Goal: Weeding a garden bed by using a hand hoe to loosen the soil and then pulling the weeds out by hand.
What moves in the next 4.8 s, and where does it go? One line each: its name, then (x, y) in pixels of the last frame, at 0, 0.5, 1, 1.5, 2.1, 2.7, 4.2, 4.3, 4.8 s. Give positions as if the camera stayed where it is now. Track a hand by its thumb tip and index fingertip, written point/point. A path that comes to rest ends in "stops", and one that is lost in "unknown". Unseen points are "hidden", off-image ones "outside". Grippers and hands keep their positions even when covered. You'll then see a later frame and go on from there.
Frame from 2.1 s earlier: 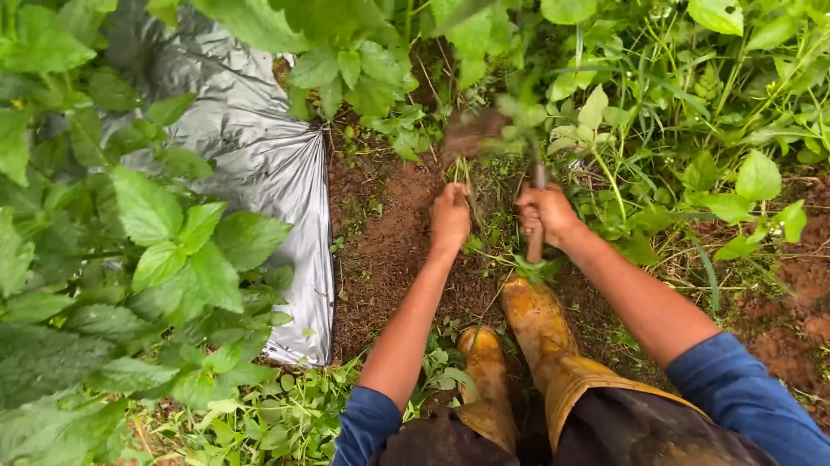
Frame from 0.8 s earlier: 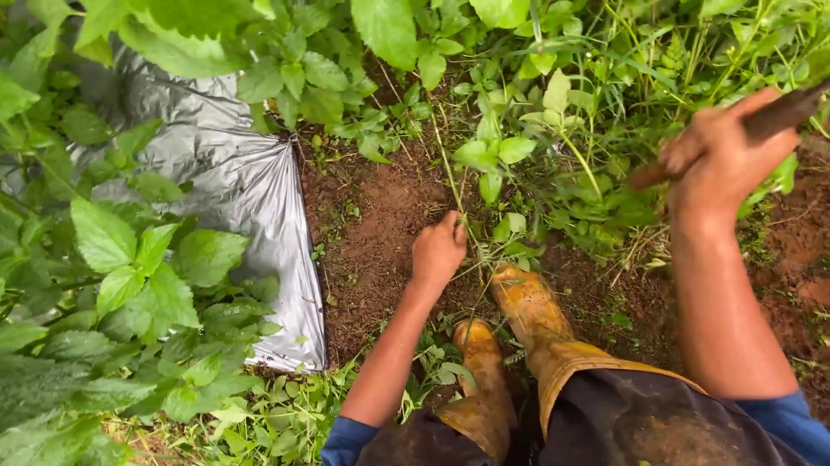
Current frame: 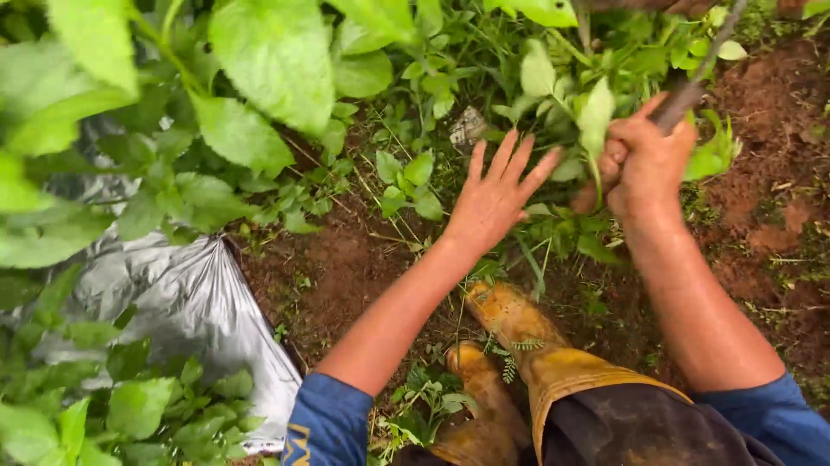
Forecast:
hand hoe with wooden handle: (694, 84) (736, 119) (633, 105) (542, 185) (521, 187) (566, 186) (485, 253) (497, 224) (529, 247)
left hand: (526, 217)/(556, 152) (438, 236)/(457, 216) (448, 254)/(458, 235) (461, 268)/(466, 245) (453, 276)/(450, 275) (482, 282)/(479, 270) (426, 312)/(428, 295) (425, 321)/(428, 304) (423, 317)/(423, 317)
right hand: (611, 127)/(644, 127) (697, 120)/(654, 123) (572, 138)/(577, 149) (527, 220)/(525, 220) (510, 224)/(510, 225) (534, 219)/(539, 223) (484, 291)/(489, 290) (489, 258)/(494, 264) (535, 282)/(538, 284)

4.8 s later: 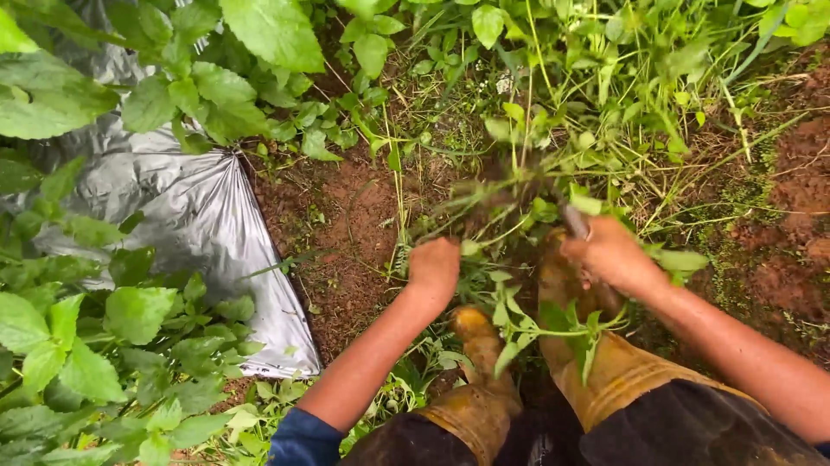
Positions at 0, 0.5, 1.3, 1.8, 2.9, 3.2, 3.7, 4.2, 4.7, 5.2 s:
hand hoe with wooden handle: (567, 210) (608, 169) (570, 205) (571, 202) (555, 206) (567, 145) (544, 151) (535, 163) (518, 163) (512, 155)
left hand: (436, 269)/(436, 269) (471, 227)/(477, 205) (478, 257)/(476, 244) (473, 259)/(475, 250) (438, 271)/(443, 274) (417, 260)/(420, 243) (426, 257)/(426, 262) (430, 273)/(432, 277) (421, 285)/(421, 287) (425, 288)/(426, 293)
right hand: (567, 248)/(569, 251) (600, 213)/(602, 211) (570, 251)/(572, 253) (570, 246)/(572, 247) (551, 252)/(554, 249) (531, 180)/(532, 185) (502, 184)/(513, 196) (494, 215)/(503, 232) (480, 210)/(485, 212) (474, 206)/(478, 208)

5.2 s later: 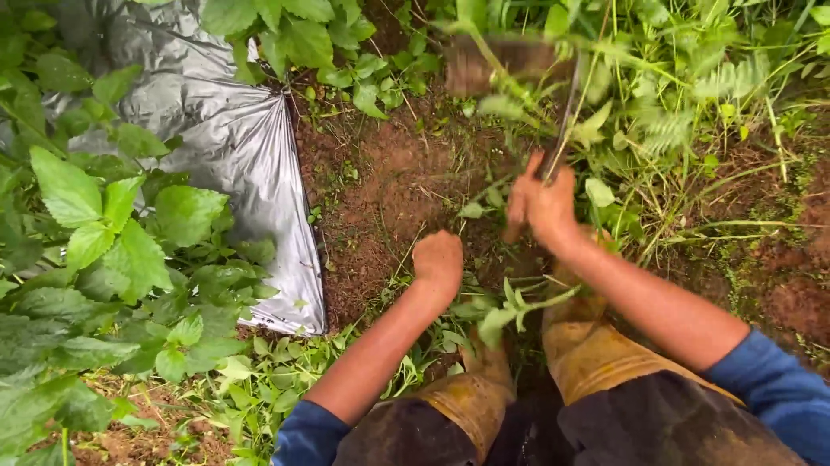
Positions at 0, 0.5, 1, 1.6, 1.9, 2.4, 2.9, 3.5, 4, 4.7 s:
hand hoe with wooden handle: (562, 136) (565, 134) (536, 135) (519, 212) (557, 159) (546, 170) outside outside outside (700, 214)
bunch of green weeds: hidden hidden hidden hidden hidden hidden (701, 102) (662, 94) (587, 110) (581, 120)
left hand: (442, 266)/(442, 271) (460, 262)/(459, 267) (467, 256)/(467, 245) (472, 271)/(474, 271) (439, 302)/(441, 300) (454, 261)/(452, 262) (721, 300)/(727, 270) (655, 202)/(726, 138) (608, 169)/(600, 172) (587, 181)/(581, 187)
right hand: (513, 182)/(518, 185) (519, 178)/(527, 184) (499, 178)/(505, 183) (519, 249)/(520, 258) (537, 200)/(542, 194) (528, 217)/(533, 221) outside (820, 239)/outside (822, 140)/(823, 143) (663, 240)/(663, 240)

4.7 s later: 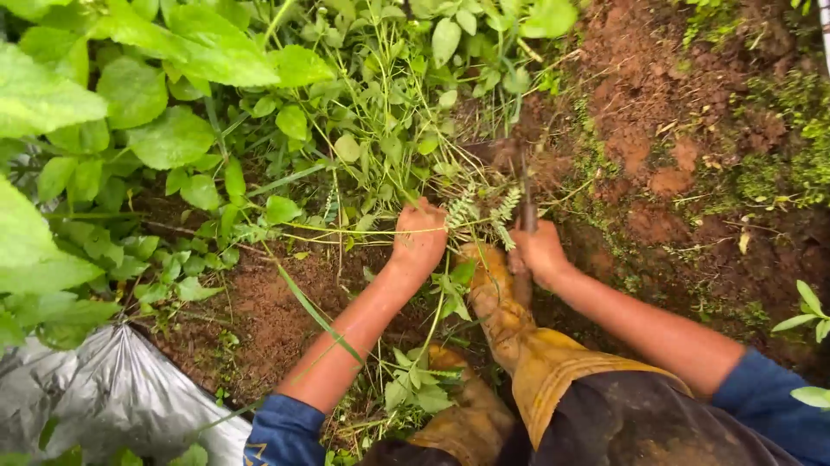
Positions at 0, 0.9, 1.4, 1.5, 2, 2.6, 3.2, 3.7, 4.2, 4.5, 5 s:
hand hoe with wooden handle: (527, 201) (544, 221) (555, 242) (561, 242) (571, 256) (639, 217) (607, 218) (536, 215) (528, 201) (525, 211) (516, 220)
bunch of green weeds: (396, 175) (391, 166) (366, 182) (352, 187) (356, 185) (366, 197) (369, 203) (374, 231) (362, 237) (356, 246) (353, 245)
left hand: (431, 220)/(431, 226) (436, 199)/(472, 166) (399, 228)/(398, 227) (383, 230)/(389, 228) (377, 250)/(391, 232) (536, 290)/(565, 278) (453, 255)/(455, 230) (433, 262)/(425, 244) (412, 275)/(406, 263) (402, 264)/(405, 262) (396, 272)/(389, 232)
right hand: (514, 236)/(515, 236) (523, 259)/(529, 263) (537, 279)/(541, 286) (547, 282)/(551, 285) (559, 295)/(560, 297) (598, 253)/(599, 261) (578, 255)/(583, 256) (525, 253)/(525, 254) (522, 241)/(525, 246) (523, 244)/(527, 243) (515, 250)/(523, 243)

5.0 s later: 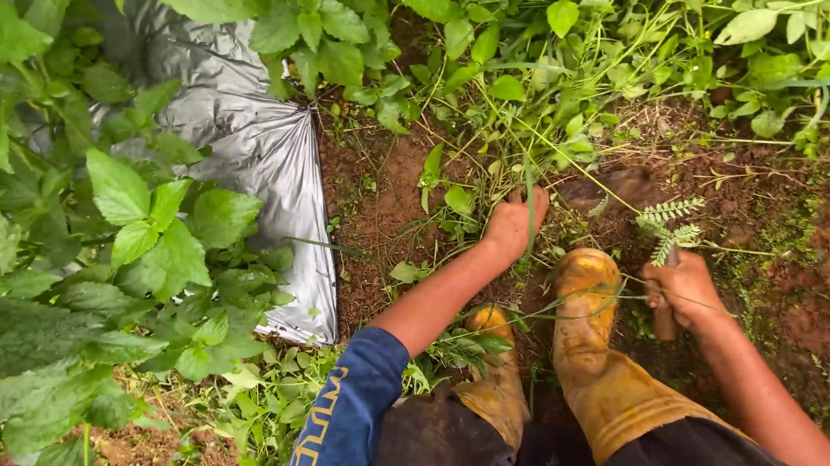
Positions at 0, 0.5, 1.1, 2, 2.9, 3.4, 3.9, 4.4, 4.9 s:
hand hoe with wooden handle: (667, 246) (648, 233) (617, 216) (692, 227) (693, 148) (721, 153) (804, 238) outside outside
bunch of green weeds: (506, 175) (489, 177) (450, 186) (451, 189) hidden hidden hidden hidden hidden
left hand: (515, 225)/(540, 185) (525, 229)/(527, 196) (453, 252)/(446, 249) (458, 265)/(442, 254) (542, 127)/(576, 64) (522, 69)/(532, 106) outside (736, 83)/(719, 72) (725, 84)/(713, 76)
right hand: (643, 271)/(658, 270) (633, 275)/(646, 284) (614, 257)/(617, 263) (661, 267)/(649, 278) (661, 176)/(663, 181) (700, 193)/(698, 198) (767, 240)/(753, 263) (820, 166)/(820, 176) (800, 148)/(786, 159)

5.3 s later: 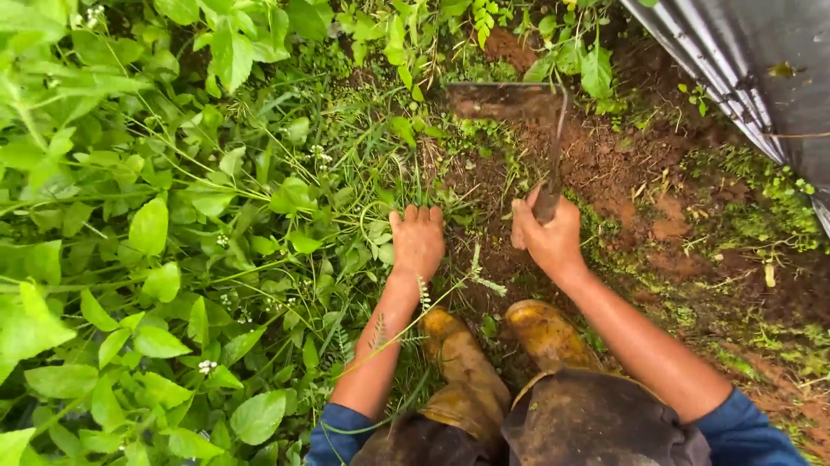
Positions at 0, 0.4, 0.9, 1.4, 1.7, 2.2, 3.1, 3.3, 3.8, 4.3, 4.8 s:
hand hoe with wooden handle: (554, 171) (554, 155) (517, 180) (509, 198) (495, 234) (575, 185) (529, 233) (546, 195) (537, 192) (528, 227) (588, 253)
left hand: (443, 225)/(433, 222) (431, 240)/(421, 242) (427, 263)/(417, 271) (409, 268)/(397, 280) (403, 275)/(392, 286) (358, 288)/(349, 300) (469, 276)/(440, 248) (481, 270)/(440, 227) (432, 282)/(430, 284) (396, 275)/(397, 277) (439, 234)/(430, 216)
right hand: (517, 202)/(516, 223) (518, 190)/(528, 206) (498, 208)/(501, 219) (499, 231)/(500, 236) (492, 260)/(495, 263) (540, 222)/(541, 237) (521, 271)/(523, 272) (527, 234)/(527, 239) (519, 234)/(518, 238) (533, 264)/(533, 261) (579, 284)/(586, 293)

